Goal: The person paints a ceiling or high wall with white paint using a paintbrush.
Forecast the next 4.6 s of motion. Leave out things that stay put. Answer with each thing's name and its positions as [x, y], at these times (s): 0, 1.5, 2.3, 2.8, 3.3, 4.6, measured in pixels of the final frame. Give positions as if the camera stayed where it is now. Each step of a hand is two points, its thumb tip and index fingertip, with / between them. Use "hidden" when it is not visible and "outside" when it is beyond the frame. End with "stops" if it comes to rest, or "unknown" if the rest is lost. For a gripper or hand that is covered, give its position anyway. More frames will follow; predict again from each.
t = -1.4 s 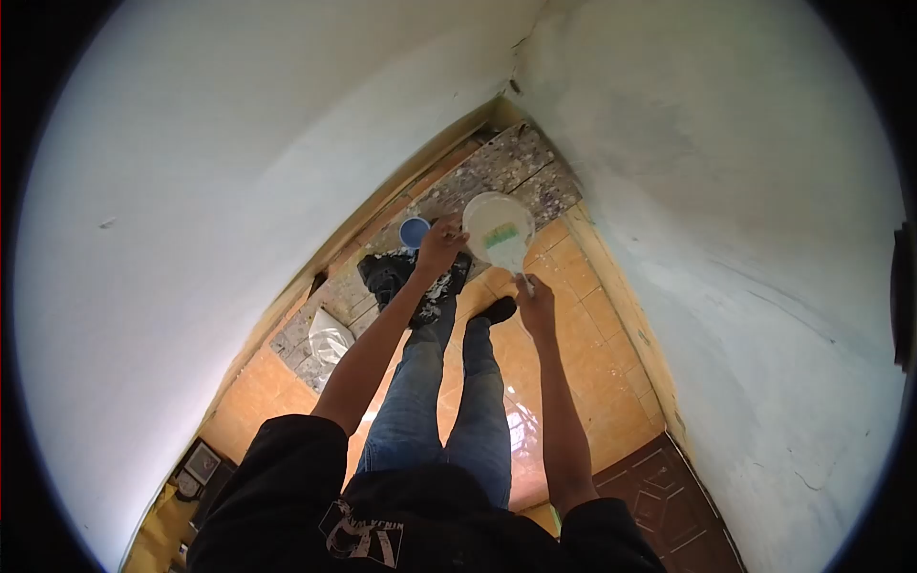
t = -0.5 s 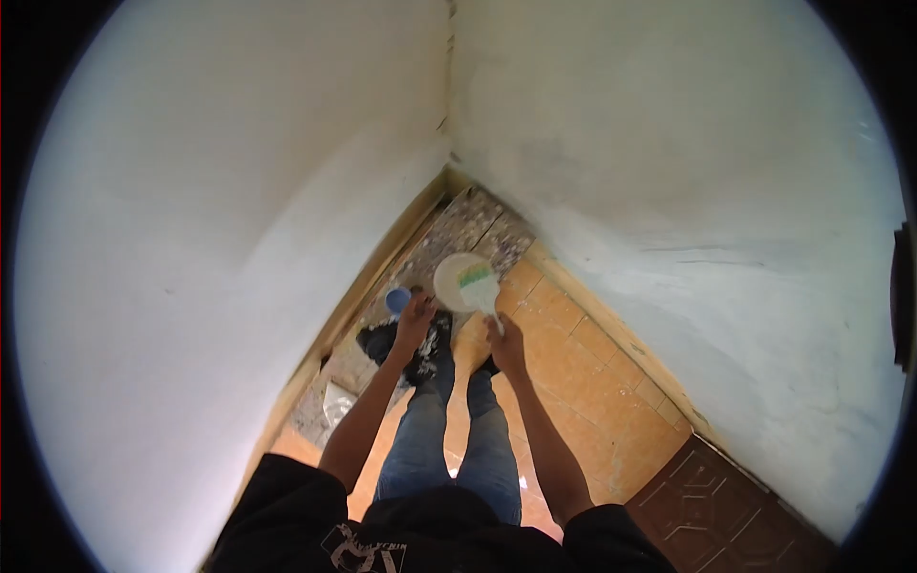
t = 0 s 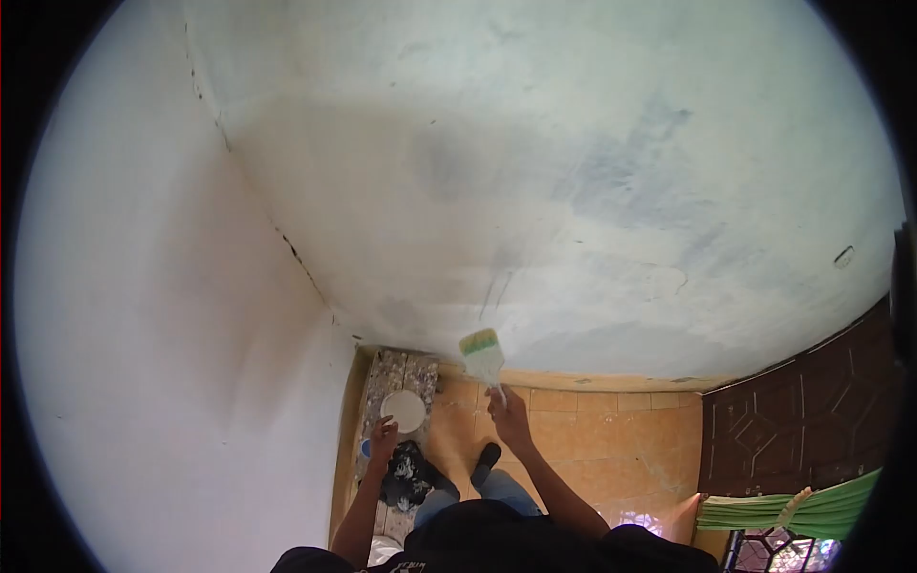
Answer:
wide white paintbrush with green-yellow bristles: [483, 360] [592, 204] [608, 170] [546, 296] [632, 209] [656, 141]
left hand: [396, 425]/[393, 417] [481, 387]/[477, 377] [467, 376]/[467, 368] [457, 379]/[459, 368] [465, 376]/[466, 366] [471, 373]/[473, 363]
right hand: [494, 390]/[488, 397] [590, 248]/[578, 266] [605, 222]/[584, 234] [540, 328]/[532, 338] [641, 263]/[618, 276] [647, 194]/[625, 209]

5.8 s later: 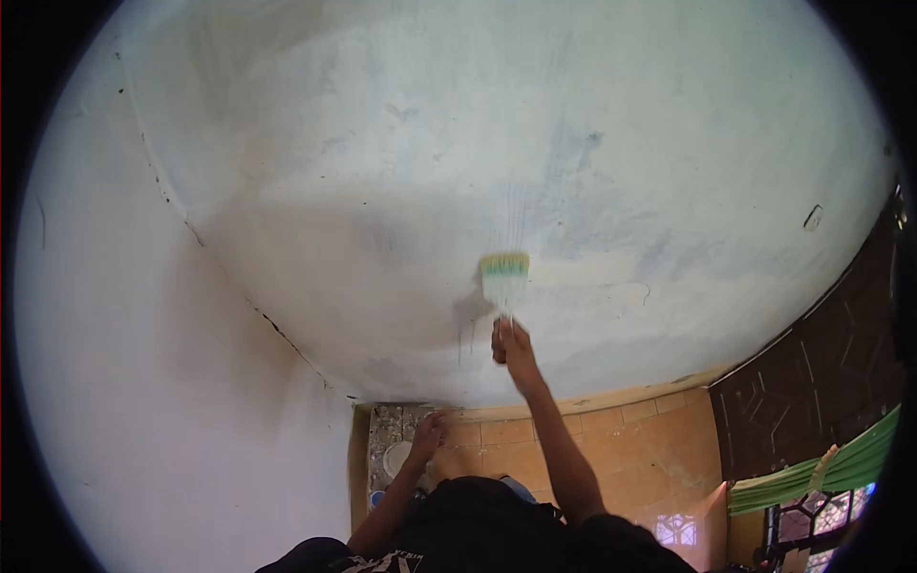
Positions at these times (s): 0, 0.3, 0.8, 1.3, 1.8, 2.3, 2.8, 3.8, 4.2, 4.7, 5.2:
wide white paintbrush with green-yellow bristles: [504, 282] [498, 360] [570, 194] [521, 349] [561, 228] [544, 311] [562, 272] [555, 253] [573, 266] [527, 327] [557, 178]
left hand: [443, 424]/[444, 414] [443, 420]/[444, 411] [449, 421]/[451, 415] [447, 423]/[447, 415] [468, 418]/[470, 410] [455, 411]/[454, 400] [473, 367]/[468, 350] [489, 373]/[480, 360] [488, 382]/[478, 368] [471, 378]/[462, 367] [459, 380]/[457, 370]
right hand: [503, 319]/[501, 337] [496, 380]/[492, 392] [572, 247]/[555, 273] [523, 370]/[516, 384] [574, 278]/[560, 298] [543, 341]/[536, 356] [569, 316]/[556, 334] [578, 295]/[565, 315] [576, 300]/[569, 325] [523, 351]/[519, 359] [556, 233]/[542, 257]

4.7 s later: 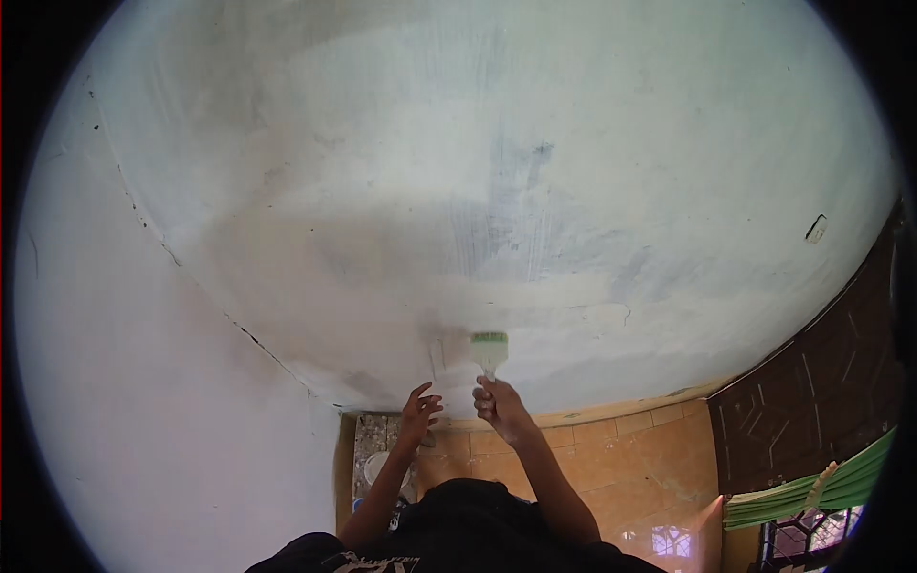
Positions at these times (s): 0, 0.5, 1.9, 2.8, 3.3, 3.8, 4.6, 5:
wide white paintbrush with green-yellow bristles: [489, 351] [494, 200] [451, 304] [431, 227] [454, 379] [473, 274] [493, 384] [541, 265]
left hand: [436, 398]/[430, 385] [425, 399]/[425, 389] [401, 417]/[406, 410] [411, 415]/[415, 407] [406, 422]/[409, 413] [422, 419]/[426, 411] [428, 417]/[430, 408] [450, 414]/[452, 404]
right hand: [483, 375]/[479, 383] [491, 263]/[479, 288] [442, 346]/[438, 360] [428, 282]/[425, 302] [456, 402]/[454, 412] [478, 327]/[465, 331] [487, 400]/[485, 406] [553, 320]/[527, 333]

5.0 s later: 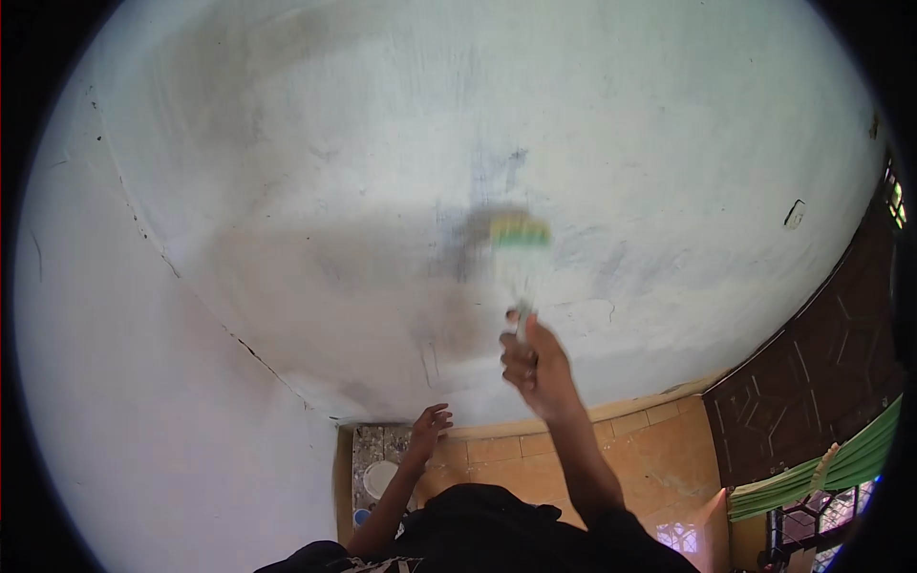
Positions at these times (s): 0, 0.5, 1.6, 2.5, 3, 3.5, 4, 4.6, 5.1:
wide white paintbrush with green-yellow bristles: [520, 259] [508, 318] [548, 294] [553, 250] [490, 268] [462, 371] [463, 197] [454, 383] [436, 231]
left hand: [444, 415]/[446, 406] [443, 389]/[444, 381] [472, 406]/[471, 398] [462, 423]/[460, 415] [437, 412]/[438, 403] [415, 414]/[417, 406] [409, 421]/[412, 414] stops
right hand: [534, 309]/[511, 323] [507, 352]/[500, 370] [545, 324]/[539, 347] [573, 265]/[571, 275] [495, 311]/[474, 314] [465, 395]/[460, 407] [462, 255]/[447, 273] [456, 402]/[452, 412] [449, 293]/[430, 308]

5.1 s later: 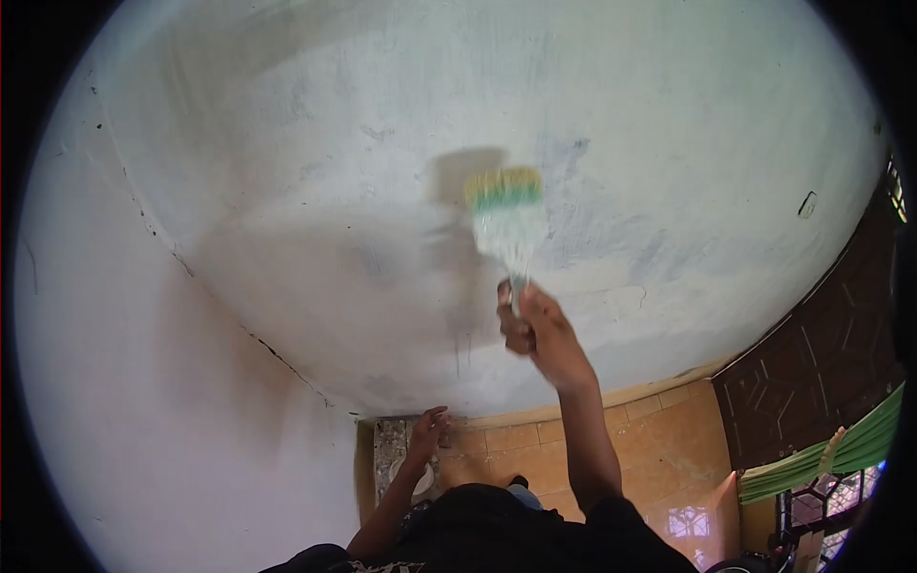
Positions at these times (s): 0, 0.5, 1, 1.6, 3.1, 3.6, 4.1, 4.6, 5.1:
wide white paintbrush with green-yellow bristles: [507, 219] [507, 347] [512, 321] [520, 282] [506, 353] [516, 316] [565, 236] [528, 363] [604, 216]
left hand: [445, 419]/[445, 408] [444, 422]/[444, 413] [456, 421]/[458, 411] [450, 423]/[450, 413] [443, 419]/[445, 411] [462, 413]/[463, 402] [464, 417]/[465, 408] [475, 398]/[475, 389] [512, 378]/[510, 371]
right hand: [525, 283]/[500, 299] [510, 379]/[498, 388] [523, 356]/[514, 373] [514, 324]/[500, 330] [510, 382]/[502, 396] [533, 346]/[518, 356] [563, 282]/[547, 296] [536, 387]/[528, 396] [615, 264]/[599, 285]

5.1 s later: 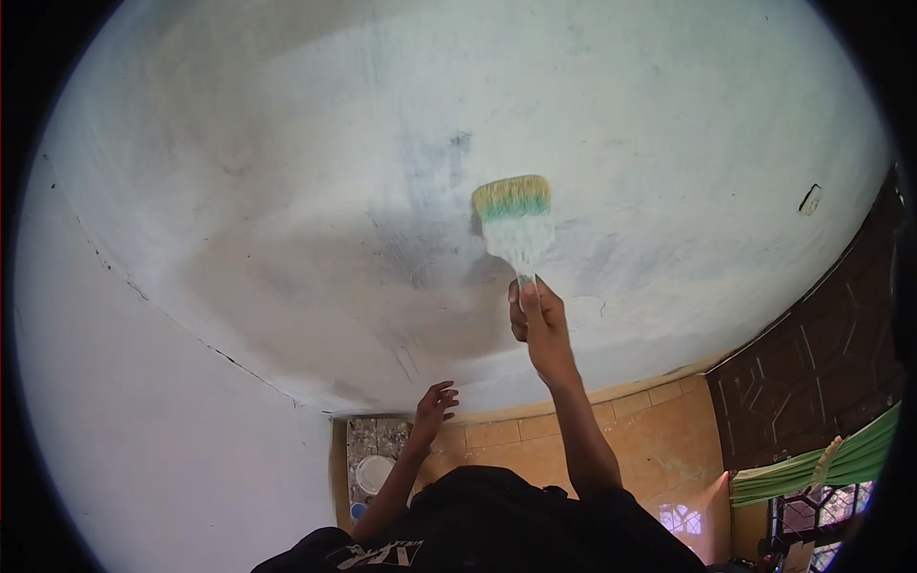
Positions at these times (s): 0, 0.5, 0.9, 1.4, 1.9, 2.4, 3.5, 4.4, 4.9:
wide white paintbrush with green-yellow bristles: [517, 225] [499, 380] [472, 330] [471, 332] [434, 373] [403, 285] [378, 267] [417, 312] [462, 355]
left hand: [450, 394]/[452, 384] [451, 381]/[450, 370] [437, 383]/[437, 374] [419, 409]/[419, 399] [386, 421]/[388, 412] [398, 418]/[400, 409] [372, 427]/[376, 418] [400, 420]/[404, 411] [400, 420]/[402, 410]
right hand: [528, 286]/[512, 310] [507, 402]/[502, 413] [502, 371]/[492, 388] [472, 362]/[469, 378] [439, 390]/[435, 403] [411, 333]/[409, 357] [386, 321]/[385, 349] [432, 366]/[429, 391] [463, 386]/[461, 402]

